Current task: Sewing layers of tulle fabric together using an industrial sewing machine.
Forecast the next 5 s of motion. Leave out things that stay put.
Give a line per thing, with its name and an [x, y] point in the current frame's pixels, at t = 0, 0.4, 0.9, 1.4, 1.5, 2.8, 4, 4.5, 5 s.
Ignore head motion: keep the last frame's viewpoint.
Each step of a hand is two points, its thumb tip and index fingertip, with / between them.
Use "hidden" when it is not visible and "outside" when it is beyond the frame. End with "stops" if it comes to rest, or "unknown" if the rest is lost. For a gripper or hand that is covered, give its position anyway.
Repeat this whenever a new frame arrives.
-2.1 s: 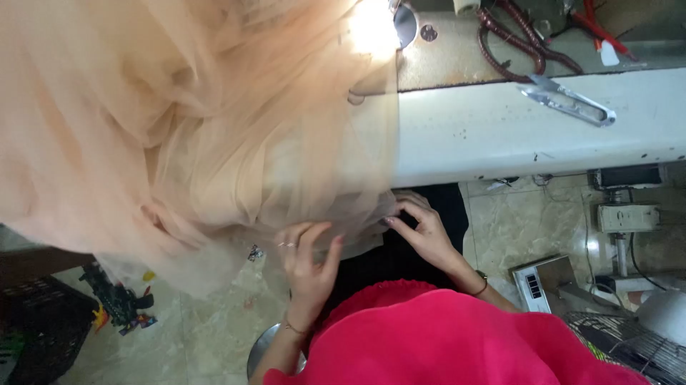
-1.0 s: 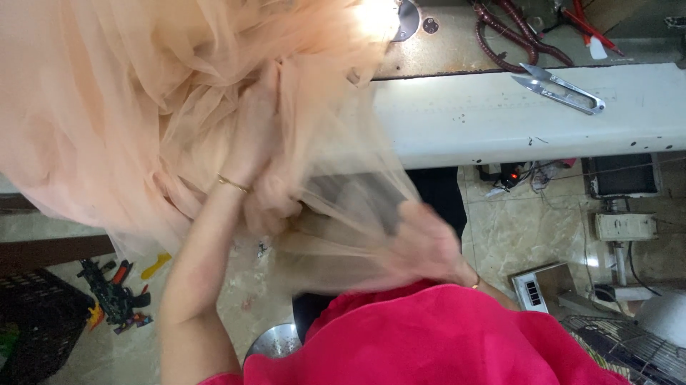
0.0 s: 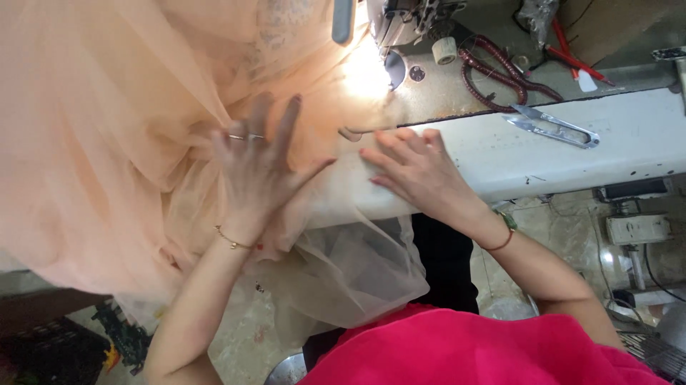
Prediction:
peach tulle dress fabric: [198, 150] [213, 131] [219, 136] [227, 137] [225, 140] [223, 150] [229, 146] stops
left hand: [331, 156]/[291, 97] [269, 126]/[263, 112] [345, 168]/[368, 151] [422, 203]/[410, 167] [421, 200]/[418, 163] [386, 219]/[417, 183] [394, 190]/[400, 172] [396, 187]/[404, 168] [399, 194]/[404, 177]
right hand: [374, 186]/[363, 154] [413, 179]/[413, 163] [409, 196]/[405, 174] [444, 175]/[438, 159] [443, 187]/[442, 170] [442, 198]/[437, 181] [426, 210]/[418, 172] [425, 208]/[419, 175] [428, 204]/[424, 160]

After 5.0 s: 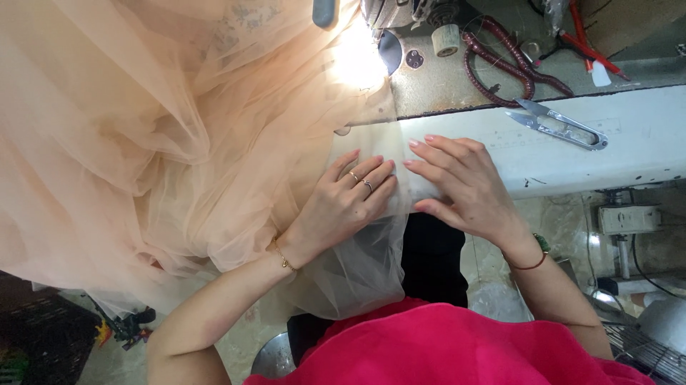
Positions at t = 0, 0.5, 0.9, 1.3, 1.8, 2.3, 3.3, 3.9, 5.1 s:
left hand: [382, 197]/[389, 179] [344, 168]/[352, 145] [357, 171]/[364, 139] [389, 143]/[375, 121] [370, 139]/[377, 119] [367, 142]/[378, 119] [370, 133]/[373, 115] [372, 134]/[374, 119] [371, 139]/[386, 119]
right hand: [413, 210]/[410, 163] [404, 218]/[394, 172] [401, 221]/[390, 176] [398, 221]/[389, 180] [406, 199]/[408, 161] [417, 150]/[417, 142] [408, 137]/[418, 138] [415, 131]/[423, 136] [395, 142]/[416, 129]

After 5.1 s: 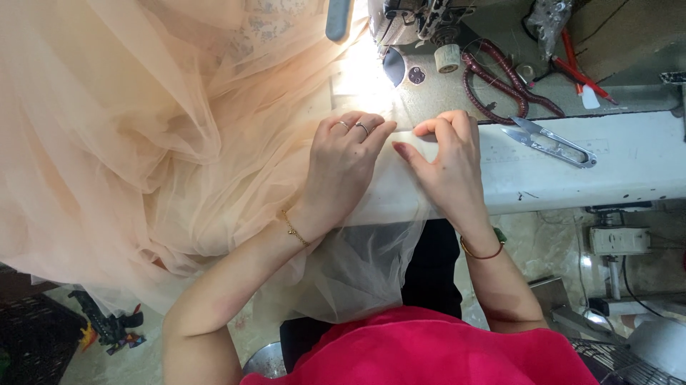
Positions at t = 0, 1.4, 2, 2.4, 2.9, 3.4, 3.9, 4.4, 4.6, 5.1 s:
peach tulle dress fabric: [199, 148] [199, 143] [203, 139] [203, 137] [204, 134] [205, 128] [213, 120] stops
left hand: [376, 143]/[391, 124] [356, 130]/[354, 119] [356, 111]/[361, 102] [376, 134]/[391, 108] [394, 140]/[392, 133] [394, 147]/[394, 137] [389, 146]/[396, 130] stops
right hand: [398, 147]/[419, 135] [384, 182]/[381, 145] [382, 180]/[384, 140] [383, 180]/[385, 141] [384, 179]/[392, 144] [415, 120]/[404, 100] [412, 136]/[399, 114] [412, 98]/[392, 83] [414, 79]/[407, 63] [414, 90]/[394, 70]

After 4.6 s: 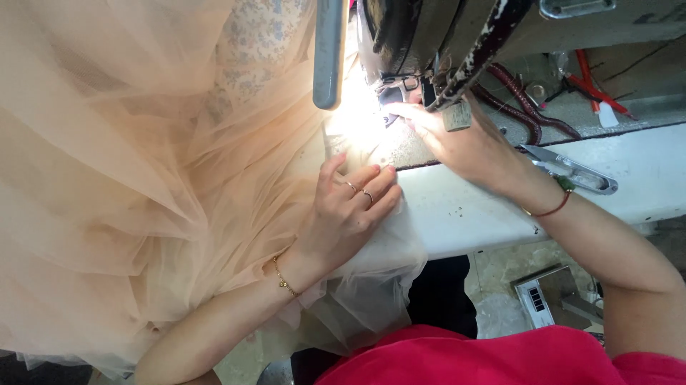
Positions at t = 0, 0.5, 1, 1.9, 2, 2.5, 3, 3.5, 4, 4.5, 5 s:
left hand: [383, 201]/[393, 189] [388, 201]/[395, 189] [389, 201]/[397, 190] [390, 205]/[400, 191] [390, 206]/[399, 191] [389, 207]/[400, 193] [388, 208]/[398, 192] [392, 209]/[400, 197] [394, 211]/[403, 197] [416, 227]/[382, 149] [415, 226]/[386, 160]
right hand: [412, 127]/[404, 111] [413, 138]/[391, 120] [413, 125]/[394, 107] [418, 158]/[395, 152] [415, 146]/[393, 130] [414, 147]/[395, 130] [418, 157]/[391, 146] [421, 178]/[401, 169] [408, 189]/[401, 179] [410, 193]/[406, 184] [411, 194]/[406, 184]

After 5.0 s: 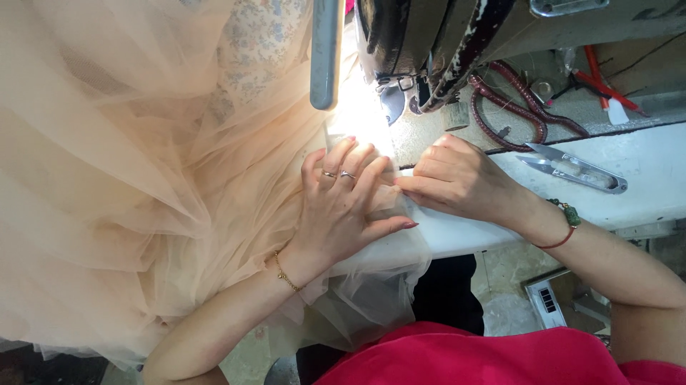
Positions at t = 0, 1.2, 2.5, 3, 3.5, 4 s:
left hand: [413, 225]/[384, 159] [400, 222]/[393, 165] [381, 220]/[387, 180] [382, 221]/[391, 174] [384, 224]/[390, 171] [384, 215]/[392, 168]
right hand: [410, 193]/[405, 183] [413, 152]/[395, 137] [408, 178]/[393, 156] [409, 185]/[397, 161] [409, 184]/[399, 161] [411, 180]/[399, 150]

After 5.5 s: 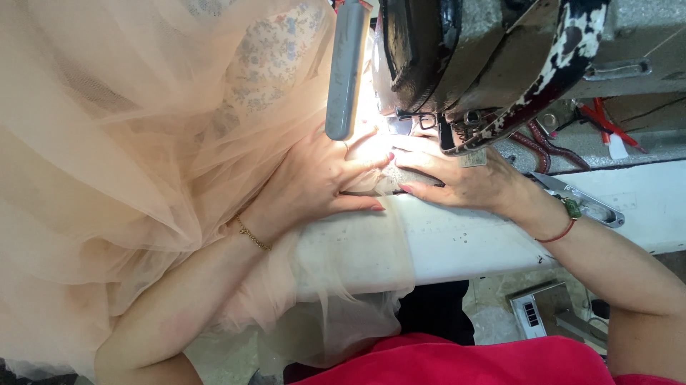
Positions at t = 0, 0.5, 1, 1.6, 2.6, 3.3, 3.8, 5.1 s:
peach tulle dress fabric: [189, 190] [178, 206] [160, 264] [215, 230] [208, 247] [208, 253] [214, 272] [218, 274]
left hand: [381, 212]/[391, 159] [385, 208]/[390, 158] [345, 239]/[340, 186] [393, 325]/[390, 299] [375, 291]/[379, 279] [424, 345]/[436, 294] [403, 308]/[414, 289] [391, 305]/[422, 271]
right hand: [408, 187]/[402, 156] [411, 188]/[400, 160] [445, 253]/[446, 227] [386, 289]/[395, 263] [405, 320]/[400, 322] [390, 363]/[378, 364] [397, 331]/[434, 309] [519, 274]/[521, 280]

